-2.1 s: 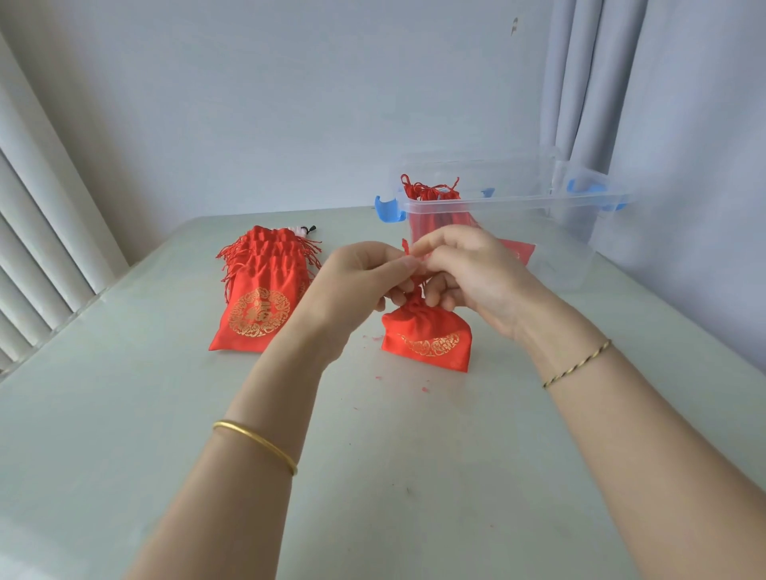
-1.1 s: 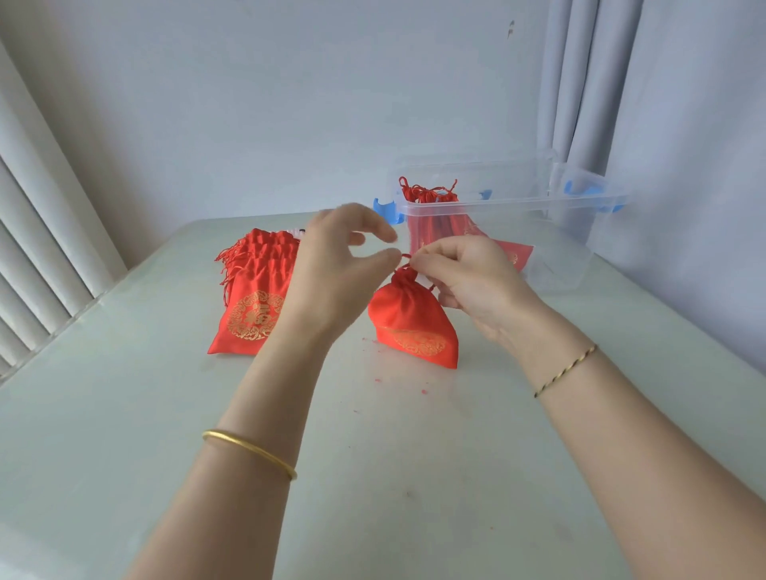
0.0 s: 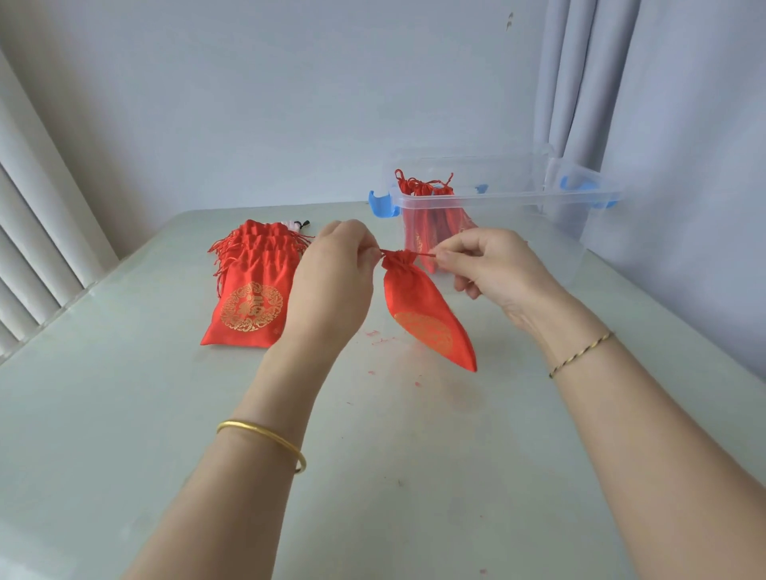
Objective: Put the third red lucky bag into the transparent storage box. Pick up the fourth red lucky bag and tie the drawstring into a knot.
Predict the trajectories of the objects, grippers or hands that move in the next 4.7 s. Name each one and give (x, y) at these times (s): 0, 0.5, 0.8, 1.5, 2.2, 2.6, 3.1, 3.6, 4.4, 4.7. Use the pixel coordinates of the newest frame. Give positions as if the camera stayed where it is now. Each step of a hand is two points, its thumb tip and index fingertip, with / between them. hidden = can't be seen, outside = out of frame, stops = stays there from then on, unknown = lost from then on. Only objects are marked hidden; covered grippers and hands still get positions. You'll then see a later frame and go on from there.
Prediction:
red satin drawstring bag with gold emblem: (425, 311) (473, 177) (502, 122) (484, 230) stops
red satin drawstring bag with gold emblem: (250, 304) (250, 304) (250, 304) (241, 295) (350, 269) (401, 312) (402, 311) (400, 311) (410, 307) (412, 311)
left hand: (365, 244)/(373, 252) (419, 144)/(435, 135) (399, 155)/(414, 141) (300, 264)/(279, 257) (366, 316)/(370, 307) (379, 264)/(374, 274) (379, 266)/(382, 272) (355, 263)/(356, 272) (341, 286)/(360, 298) (347, 308)/(366, 320)
right hand: (432, 253)/(431, 256) (475, 161)/(477, 162) (498, 119)/(500, 117) (473, 137)/(449, 132) (357, 260)/(348, 277) (414, 283)/(395, 273) (452, 248)/(439, 248) (470, 252)/(458, 252) (497, 230)/(489, 245) (500, 235)/(492, 249)

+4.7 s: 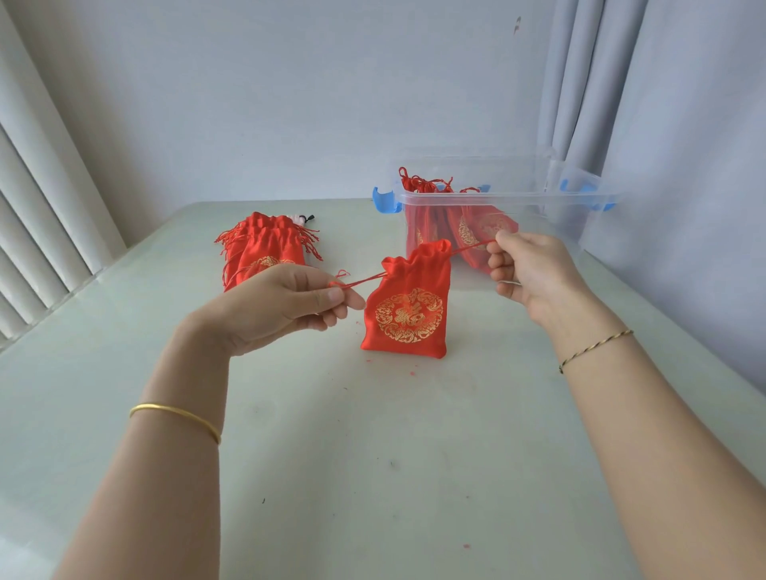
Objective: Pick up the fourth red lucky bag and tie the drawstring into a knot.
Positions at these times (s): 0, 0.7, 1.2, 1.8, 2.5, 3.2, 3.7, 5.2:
red satin drawstring bag with gold emblem: (409, 303) (408, 303) (401, 290) (401, 311) (403, 318) (399, 332) (402, 324) (398, 325)
left hand: (347, 297)/(365, 309) (341, 282)/(365, 298) (288, 234)/(291, 244) (420, 237)/(428, 242) (389, 216)/(405, 211) (388, 226)/(424, 168) (373, 212)/(395, 215) (386, 241)/(391, 254)
right hand: (497, 233)/(489, 246) (493, 241)/(482, 250) (503, 248)/(503, 249) (433, 159)/(421, 184) (417, 241)/(430, 272) (402, 236)/(394, 252) (443, 195)/(448, 232) (384, 268)/(402, 249)

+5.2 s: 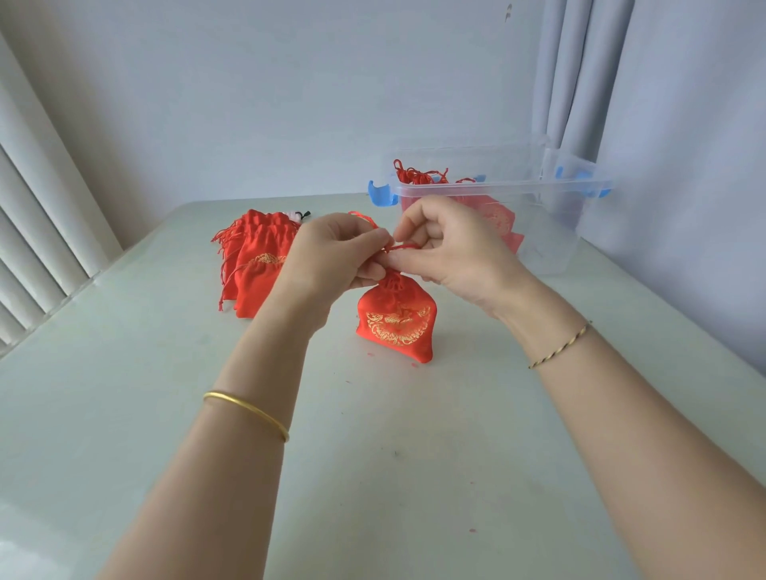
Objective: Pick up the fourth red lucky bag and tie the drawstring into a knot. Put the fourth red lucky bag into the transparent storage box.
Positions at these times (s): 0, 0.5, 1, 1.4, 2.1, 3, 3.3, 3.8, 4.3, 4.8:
red satin drawstring bag with gold emblem: (397, 317) (399, 316) (396, 311) (408, 304) (401, 292) (497, 221) stops
small plain red drawstring pouch: (254, 293) (254, 293) (254, 293) (254, 293) (254, 293) (254, 293) (244, 299) (272, 296) (380, 310) (387, 296)
left hand: (383, 234)/(389, 246) (372, 235)/(376, 239) (404, 238)/(406, 228) (403, 242)/(402, 235) (377, 222)/(384, 227) (335, 213)/(342, 200) (296, 258)/(275, 245) (264, 300)/(268, 290) (380, 295)/(380, 284) (379, 265)/(387, 266)
right hand: (381, 260)/(399, 240) (388, 253)/(388, 257) (401, 243)/(415, 246) (399, 240)/(406, 245) (389, 268)/(419, 258) (484, 169)/(492, 182) (509, 123)/(491, 124) (373, 252)/(359, 257) (379, 289)/(369, 286) (444, 294)/(444, 276)

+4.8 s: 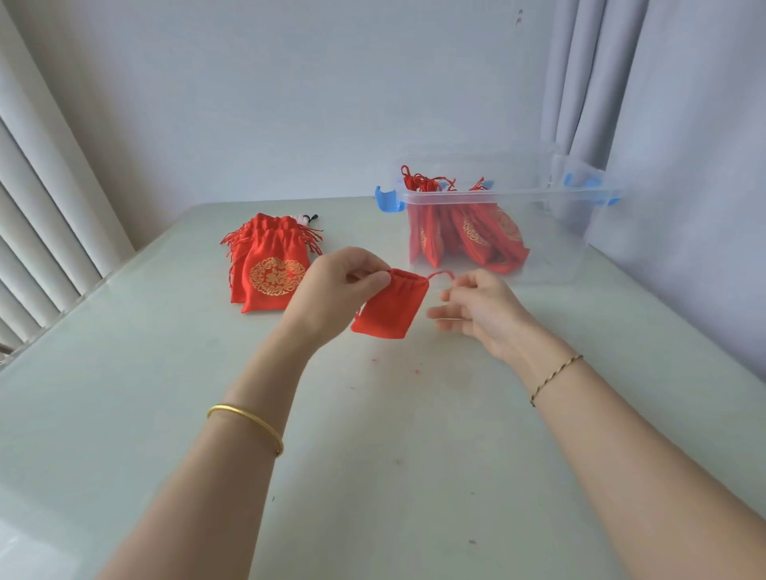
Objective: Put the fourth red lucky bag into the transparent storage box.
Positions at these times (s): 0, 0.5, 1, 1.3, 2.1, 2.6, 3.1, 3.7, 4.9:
small plain red drawstring pouch: (391, 304) (386, 297) (387, 310) (412, 306) (390, 299) (403, 342) (416, 343) (377, 309) (407, 318)
left hand: (384, 273)/(392, 274) (373, 266)/(384, 267) (359, 278)/(367, 278) (341, 279)/(344, 282) (284, 257)/(281, 273) (393, 218)/(418, 240) (407, 238)/(422, 256) (390, 252)/(390, 246) (373, 242)/(384, 250)
right hand: (449, 302)/(449, 284) (440, 318)/(414, 311) (469, 256)/(469, 272) (483, 247)/(482, 263) (498, 256)/(497, 271) (442, 184)/(432, 217) (414, 243)/(406, 264) (407, 269)/(413, 315) (434, 224)/(437, 256)

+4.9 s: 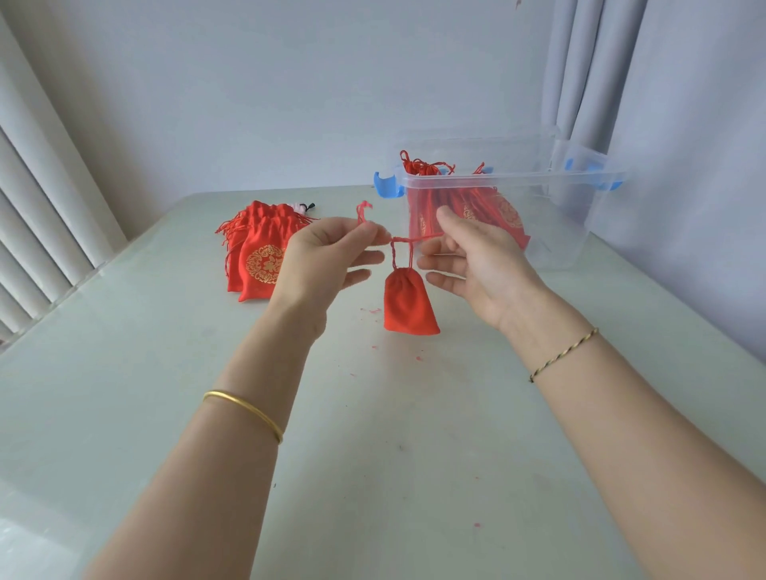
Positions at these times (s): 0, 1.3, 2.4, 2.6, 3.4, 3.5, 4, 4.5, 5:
small plain red drawstring pouch: (408, 304) (398, 337) (397, 321) (394, 320) (397, 305) (398, 304) (408, 301) (413, 281) (526, 121)
left hand: (374, 226)/(385, 233) (419, 279)/(415, 288) (384, 258)/(386, 264) (379, 258)/(381, 265) (405, 262)/(406, 253) (406, 264)/(407, 255) (369, 260)/(377, 262) (401, 238)/(404, 239) (355, 223)/(366, 214)
right hand: (436, 207)/(439, 240) (428, 206)/(420, 232) (388, 274)/(390, 265) (388, 271)/(387, 269) (408, 259)/(417, 269) (407, 259)/(412, 268) (435, 262)/(434, 267) (421, 263)/(425, 264) (551, 100)/(544, 106)

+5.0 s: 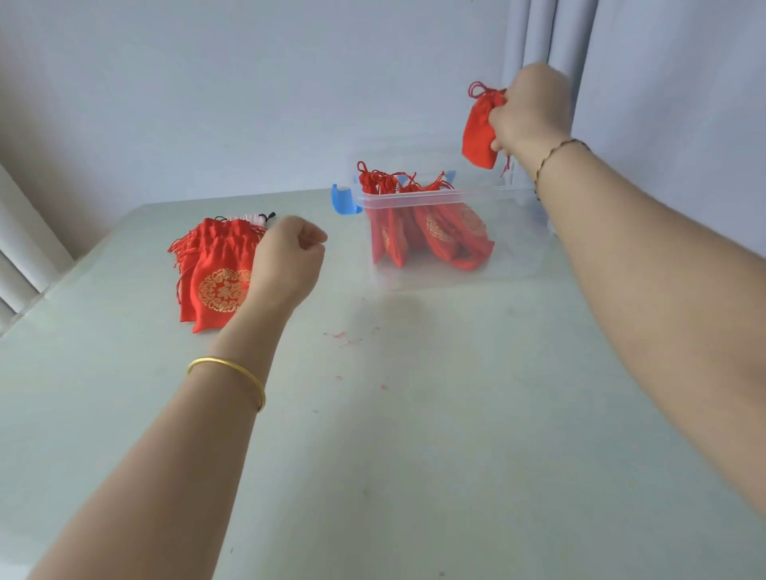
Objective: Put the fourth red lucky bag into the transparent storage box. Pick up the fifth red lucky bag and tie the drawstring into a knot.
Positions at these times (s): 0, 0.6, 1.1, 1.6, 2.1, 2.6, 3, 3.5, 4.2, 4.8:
small plain red drawstring pouch: (482, 130) (483, 178) (483, 229) stops
red satin drawstring bag with gold emblem: (223, 283) (224, 275) (302, 336) (315, 333) (321, 332) (323, 330) (323, 330) (320, 318) (318, 352) (330, 371)
left hand: (311, 245)/(322, 234) (249, 312)/(239, 290) (315, 350)/(309, 337) (296, 283)/(284, 279) (304, 292)/(304, 281) (284, 286)/(286, 285) (252, 267)/(268, 287) (194, 224)/(204, 250) (322, 237)/(342, 255) (323, 264)/(345, 233)
right hand: (505, 110)/(498, 116) (426, 180)/(405, 190) (329, 308)/(332, 326) (340, 327)/(342, 251) (385, 280)/(359, 274) (380, 262)/(374, 285) (403, 238)/(396, 263) (434, 227)/(426, 245) (356, 213)/(335, 245) (361, 228)/(335, 242)

